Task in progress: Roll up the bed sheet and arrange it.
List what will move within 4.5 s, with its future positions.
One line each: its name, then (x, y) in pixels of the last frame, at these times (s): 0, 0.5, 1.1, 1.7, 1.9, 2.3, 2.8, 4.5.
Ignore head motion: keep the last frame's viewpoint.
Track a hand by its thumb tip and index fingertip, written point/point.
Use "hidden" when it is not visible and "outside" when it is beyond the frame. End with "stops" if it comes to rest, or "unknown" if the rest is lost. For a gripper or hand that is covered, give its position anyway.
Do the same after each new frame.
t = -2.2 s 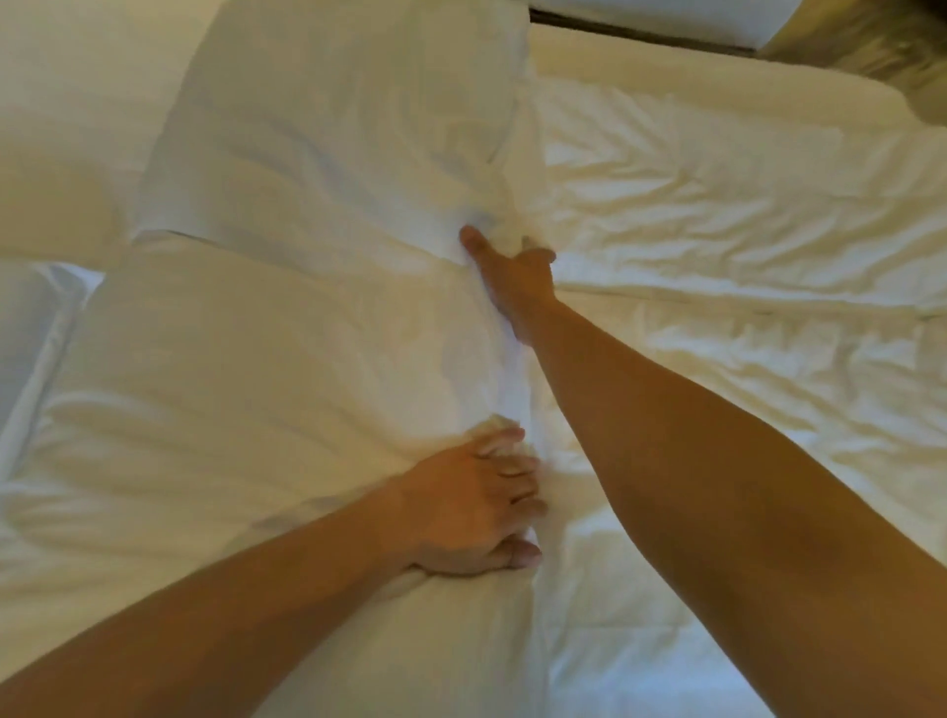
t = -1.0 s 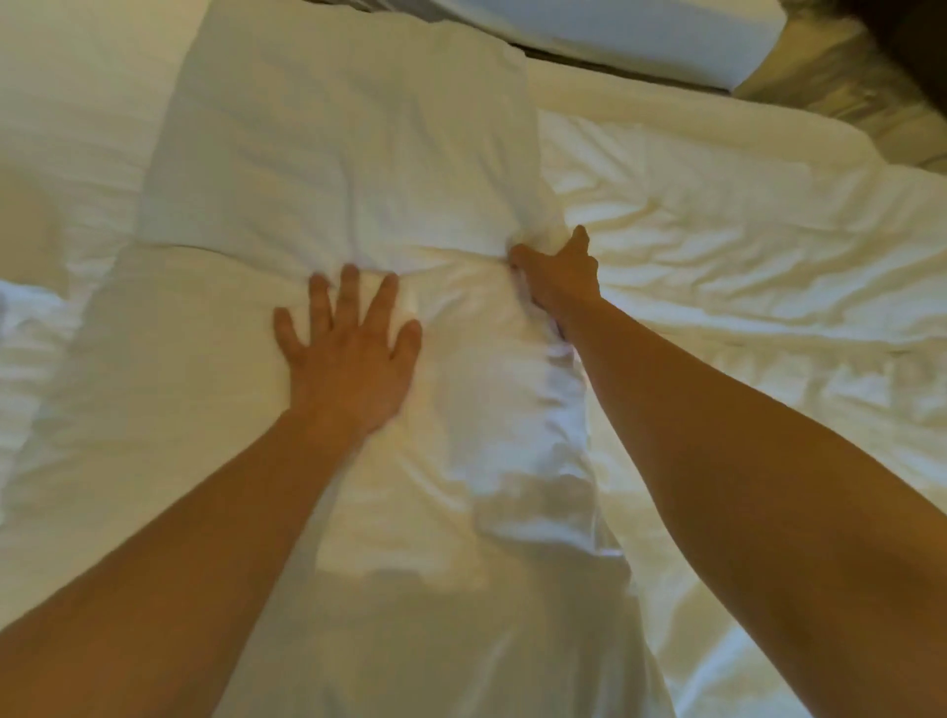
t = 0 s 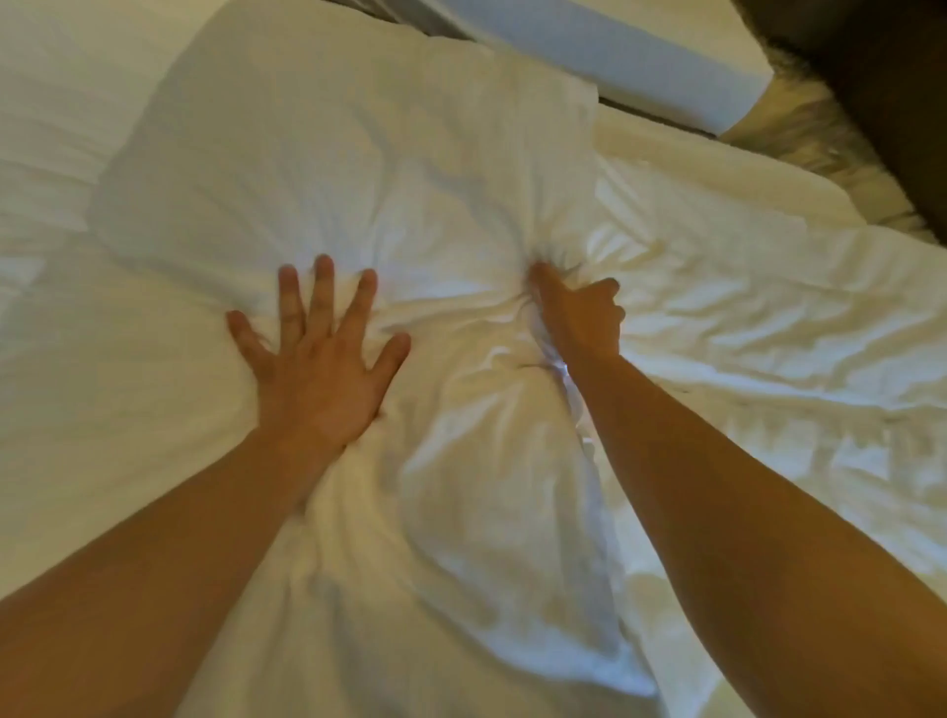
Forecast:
white duvet: (488, 370) (506, 365) (539, 387) (601, 451) (618, 476) (656, 497) (668, 504) (931, 436)
left hand: (397, 330)/(362, 270) (400, 361)/(366, 287) (416, 367)/(376, 293) (542, 631)/(488, 524) (529, 616)/(482, 532) (542, 648)/(493, 563) outside/(500, 645) (934, 421)/(900, 384)
right hand: (536, 265)/(587, 289) (583, 166)/(584, 195) (452, 423)/(508, 349) (530, 517)/(569, 453) (558, 641)/(592, 558) outside/(622, 631) outside outside

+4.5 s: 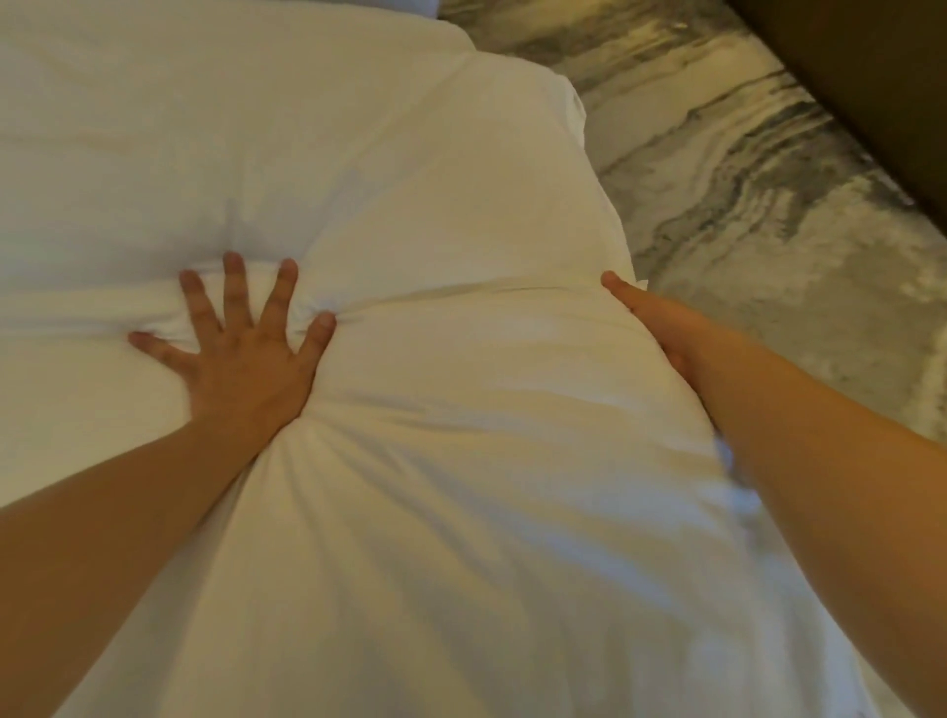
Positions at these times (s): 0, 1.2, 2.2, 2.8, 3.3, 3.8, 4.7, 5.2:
white duvet: (340, 340) outside outside outside outside hidden outside hidden
right hand: (597, 277)/(587, 305) outside unknown

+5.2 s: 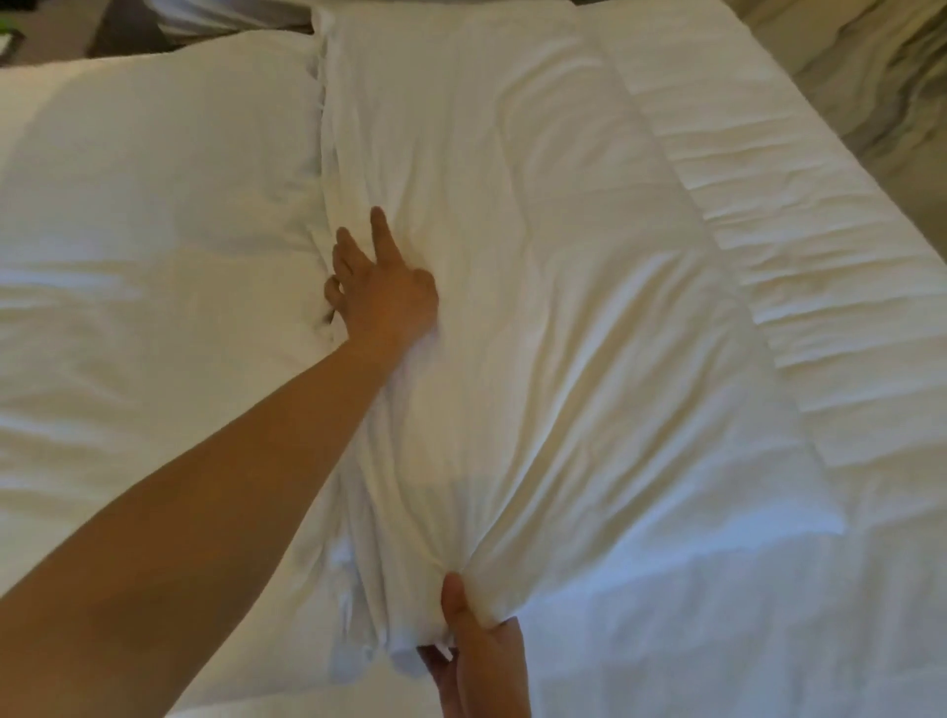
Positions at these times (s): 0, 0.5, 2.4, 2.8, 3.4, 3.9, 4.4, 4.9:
white duvet: (400, 311) (391, 303) outside outside (11, 283) (17, 237) (97, 250) (64, 255)
left hand: (417, 271)/(371, 215) (486, 323)/(449, 283) outside outside outside outside (5, 258)/(11, 251) (26, 275)/(2, 252)
right hand: (425, 588)/(441, 569) (705, 361)/(708, 375) outside unknown

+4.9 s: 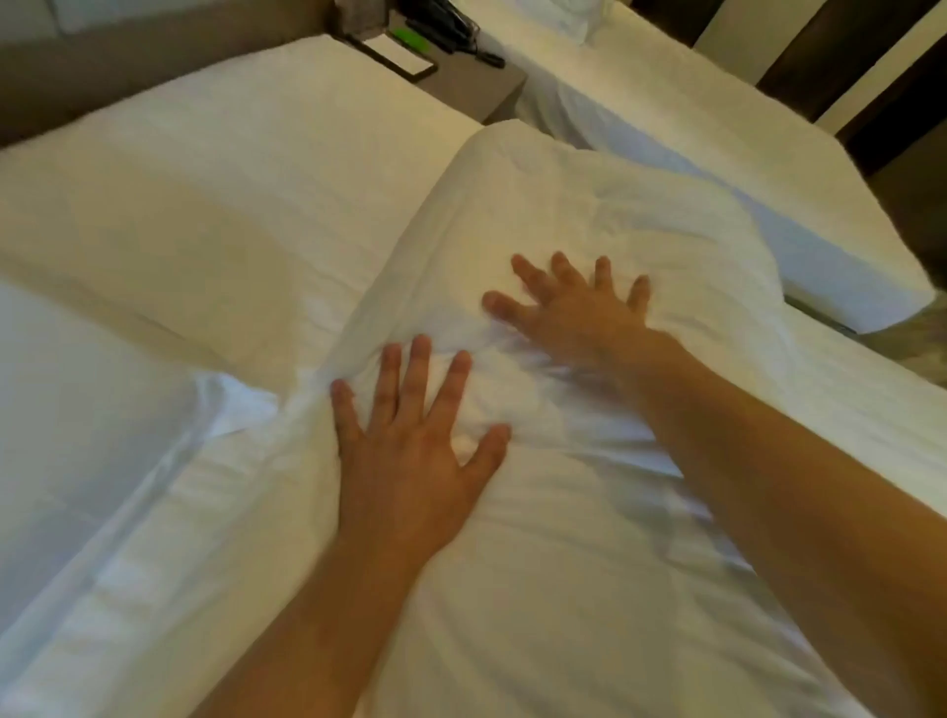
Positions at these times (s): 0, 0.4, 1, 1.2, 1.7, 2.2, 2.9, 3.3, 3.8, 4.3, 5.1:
white duvet: (547, 429) (530, 441) (534, 462) (531, 458) (551, 661) hidden (75, 178) (80, 211) (70, 300) stops
white pillow: (81, 429) (81, 429) (81, 429) (81, 429) (81, 429) (81, 429) (81, 429) (81, 429) (81, 429) outside hidden
left hand: (496, 430)/(459, 360) (514, 428)/(476, 353) (456, 432)/(337, 421) (462, 430)/(349, 419) unknown
right hand: (491, 293)/(520, 252) (551, 460)/(603, 382) (749, 545)/(726, 590) (723, 537)/(721, 567) outside unknown

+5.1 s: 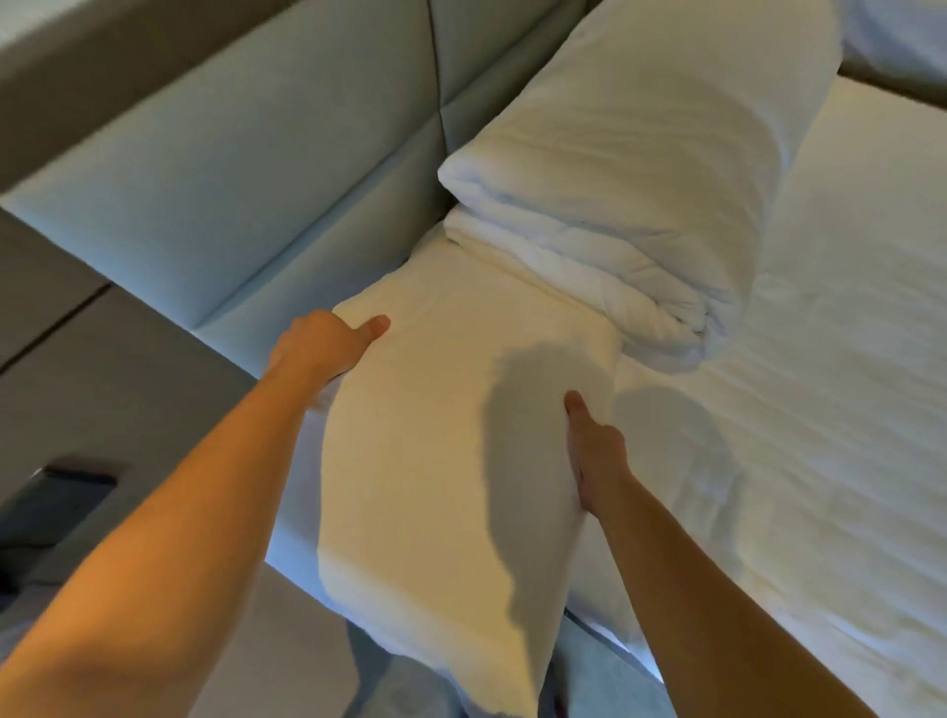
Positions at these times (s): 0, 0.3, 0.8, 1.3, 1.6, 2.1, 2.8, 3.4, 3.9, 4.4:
white duvet: (658, 163) (658, 163) (658, 163) (658, 163) (658, 163) (546, 228) (547, 248) (540, 253) (556, 249) (556, 249)
white pillow: (451, 459) (423, 616) outside outside outside (605, 77) (605, 77) (605, 77) (631, 53) (624, 66)
left hand: (385, 314)/(338, 359) (310, 356)/(268, 408) (155, 39)/(103, 202) outside (559, 58)/(536, 71) (482, 211)/(435, 226) (480, 206)/(476, 217) (456, 214)/(441, 240) (506, 79)/(485, 145) (488, 131)/(473, 164)
right hand: (570, 387)/(575, 424) (596, 456)/(609, 480) outside outside (758, 50)/(802, 51) (649, 269)/(686, 280) (648, 285)/(672, 296) (631, 311)/(669, 334) (666, 154)/(670, 202) (664, 147)/(688, 158)

